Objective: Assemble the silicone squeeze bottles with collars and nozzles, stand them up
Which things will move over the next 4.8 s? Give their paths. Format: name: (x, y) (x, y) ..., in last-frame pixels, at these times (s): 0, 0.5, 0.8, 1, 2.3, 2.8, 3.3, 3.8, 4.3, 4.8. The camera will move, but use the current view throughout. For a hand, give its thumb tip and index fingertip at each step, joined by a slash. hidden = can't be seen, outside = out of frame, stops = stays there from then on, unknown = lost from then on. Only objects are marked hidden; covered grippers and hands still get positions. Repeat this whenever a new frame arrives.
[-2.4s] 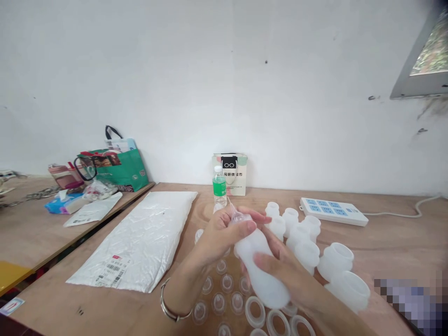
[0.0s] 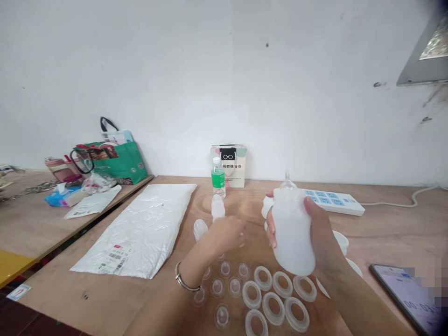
white silicone bottle: (293, 235) (281, 236) (275, 243) (269, 244) (251, 243) (238, 214) stops
translucent collar with nozzle: (288, 191) (275, 194) (265, 201) (256, 207) (240, 211) (238, 201) stops
clear dome cap: hidden hidden hidden (222, 216) (236, 205) (238, 197) stops
translucent collar ring: (237, 239) (237, 239) (237, 239) (237, 239) (237, 239) (237, 239) (237, 239) (237, 242) (249, 226) (243, 223)
clear silicone nozzle: (244, 270) (244, 270) (244, 270) (244, 270) (244, 270) (244, 270) (244, 270) (244, 270) (244, 255) (244, 238)
left hand: (244, 235)/(243, 235) (223, 218)/(216, 214) (223, 228)/(223, 222) (219, 215)/(219, 208) (251, 223)/(251, 199) (224, 199)/(226, 181) (225, 202)/(229, 186) (231, 215)/(236, 201) (250, 264)/(253, 269) unknown
right hand: (302, 192)/(270, 198) (287, 197)/(263, 213) (281, 199)/(263, 234) (264, 212)/(248, 217) (240, 232)/(243, 214) (234, 212)/(239, 205) (236, 213)/(248, 203) (239, 247)/(235, 238) (247, 231)/(244, 223) (257, 213)/(244, 208)

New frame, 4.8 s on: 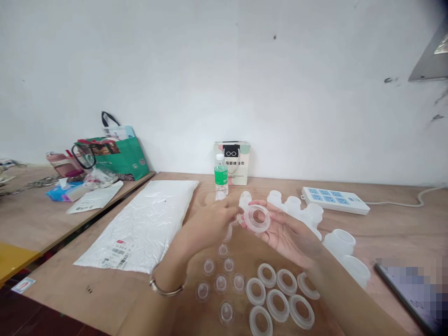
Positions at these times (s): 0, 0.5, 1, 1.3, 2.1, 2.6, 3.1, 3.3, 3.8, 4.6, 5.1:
translucent collar ring: (257, 218) (262, 212) hidden hidden hidden hidden hidden hidden hidden hidden (248, 225)
clear silicone nozzle: (250, 233) (253, 212) (254, 206) (256, 214) (254, 217) (253, 218) (240, 210) (238, 210) (229, 187) (263, 209) (242, 223)
white silicone bottle: hidden hidden hidden hidden hidden hidden (276, 221) (274, 221) (252, 216) (267, 233) (253, 236)
right hand: (265, 209)/(251, 205) (266, 211)/(252, 200) (273, 202)/(259, 201) (275, 207)/(255, 207) (258, 217)/(257, 220) (253, 214)/(253, 218) (277, 212)/(278, 202) (279, 216)/(277, 209) (257, 224)/(255, 215) (241, 247)/(247, 209) (239, 256)/(243, 218)

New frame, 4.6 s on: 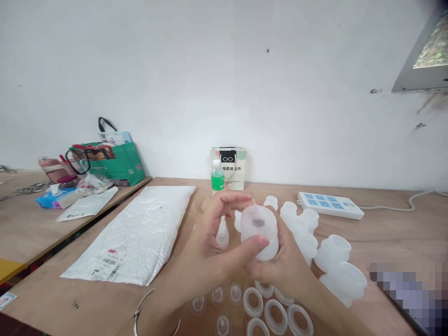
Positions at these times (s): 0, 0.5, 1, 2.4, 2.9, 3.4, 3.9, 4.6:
translucent collar ring: (258, 225) (239, 236) (237, 230) (243, 237) (243, 235) (243, 239) (245, 232) (248, 228)
clear silicone nozzle: (257, 217) (237, 231) (232, 221) (239, 232) (239, 227) (241, 234) (242, 224) (246, 219)
white silicone bottle: (262, 241) (249, 244) (252, 267) (256, 248) (257, 246) (254, 250) (255, 247) (257, 245)
left hand: (259, 238)/(251, 203) (256, 258)/(234, 227) (240, 253)/(248, 221) (247, 233)/(249, 229) (250, 249)/(249, 221) (248, 276)/(248, 193) (255, 260)/(251, 224) (255, 219)/(248, 227)
right hand: (236, 255)/(242, 216) (234, 265)/(239, 225) (228, 268)/(232, 225) (236, 251)/(236, 233) (233, 251)/(238, 225) (232, 269)/(242, 221) (236, 264)/(241, 222) (239, 250)/(242, 200)

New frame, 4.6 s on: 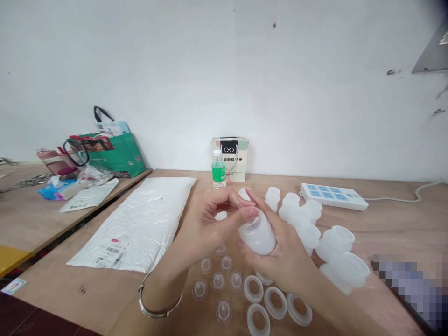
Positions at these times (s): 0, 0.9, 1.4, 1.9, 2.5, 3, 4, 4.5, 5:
translucent collar ring: (250, 219) (249, 223) (283, 191) (262, 206) (244, 221) (243, 228) (254, 214) stops
clear silicone nozzle: (247, 210) (246, 215) (283, 180) (258, 197) (237, 216) (238, 224) (255, 209) stops
white silicone bottle: (259, 236) (258, 239) (284, 229) (274, 241) (257, 234) (254, 239) (251, 229) stops
clear dome cap: hidden hidden hidden hidden (234, 215) (238, 224) (255, 208) stops
clear silicone nozzle: (221, 247) (221, 247) (221, 247) (221, 247) (221, 247) (221, 247) (221, 247) (221, 247) (224, 230)
left hand: (257, 210)/(249, 217) (263, 256)/(254, 186) (232, 212)/(232, 206) unknown
right hand: (240, 241)/(243, 191) (239, 255)/(242, 200) (274, 199)/(267, 189) (251, 221)/(254, 213) (239, 246)/(242, 217) (234, 248)/(234, 221) (249, 229)/(254, 219) (267, 255)/(264, 246) (272, 279)/(259, 269)

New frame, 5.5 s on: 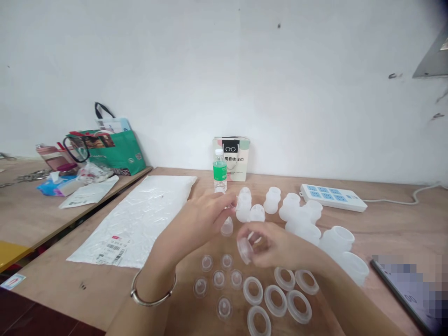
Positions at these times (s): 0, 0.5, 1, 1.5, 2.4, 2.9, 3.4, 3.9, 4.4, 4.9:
clear silicone nozzle: (232, 209) (253, 208) (266, 209) (267, 207) (282, 192) (301, 200) (310, 202) (276, 195) (285, 193) (282, 198)
translucent collar ring: (244, 248) (259, 210) (269, 203) hidden hidden hidden hidden hidden hidden hidden
left hand: (230, 209)/(232, 212) (244, 218)/(257, 214) (264, 233)/(268, 209) (266, 224)/(273, 208) (267, 206)/(281, 173) (282, 216)/(295, 179) (305, 229)/(305, 181) (260, 188)/(262, 183) (255, 178)/(272, 181) (270, 188)/(263, 192)
right hand: (254, 263)/(239, 248) (267, 203)/(251, 198) (274, 199)/(260, 198) (270, 210)/(261, 199) (278, 187)/(264, 183) (294, 190)/(280, 199) (287, 195)/(277, 193) (286, 177)/(270, 179) (279, 185)/(265, 177) (273, 195)/(260, 180)

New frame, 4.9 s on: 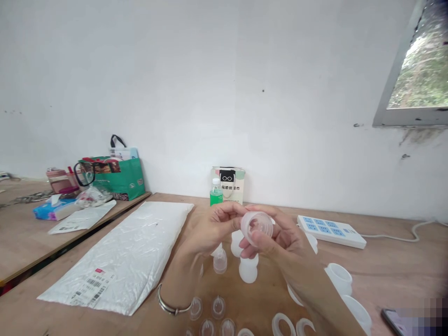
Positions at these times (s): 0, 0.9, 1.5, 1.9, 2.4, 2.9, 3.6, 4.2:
clear silicone nozzle: (255, 227) (252, 235) (253, 241) (255, 242) (287, 226) (267, 222) (294, 214) (274, 210)
translucent collar ring: (257, 229) (254, 237) (255, 243) (257, 244) (291, 229) (273, 227) (299, 224) (268, 217)
white silicone bottle: (295, 289) (295, 289) (295, 289) (295, 289) (295, 289) hidden hidden (246, 257)
left hand: (252, 218)/(249, 222) (247, 221)/(243, 226) (251, 225)/(241, 233) (250, 226)/(244, 232) (257, 208)/(268, 218) (321, 228)/(362, 219) unknown
right hand: (252, 224)/(244, 211) (250, 231)/(241, 219) (244, 236)/(245, 229) (253, 227)/(241, 225) (285, 220)/(274, 210) (289, 206)/(262, 208) (316, 213)/(291, 201) (286, 214)/(276, 207)

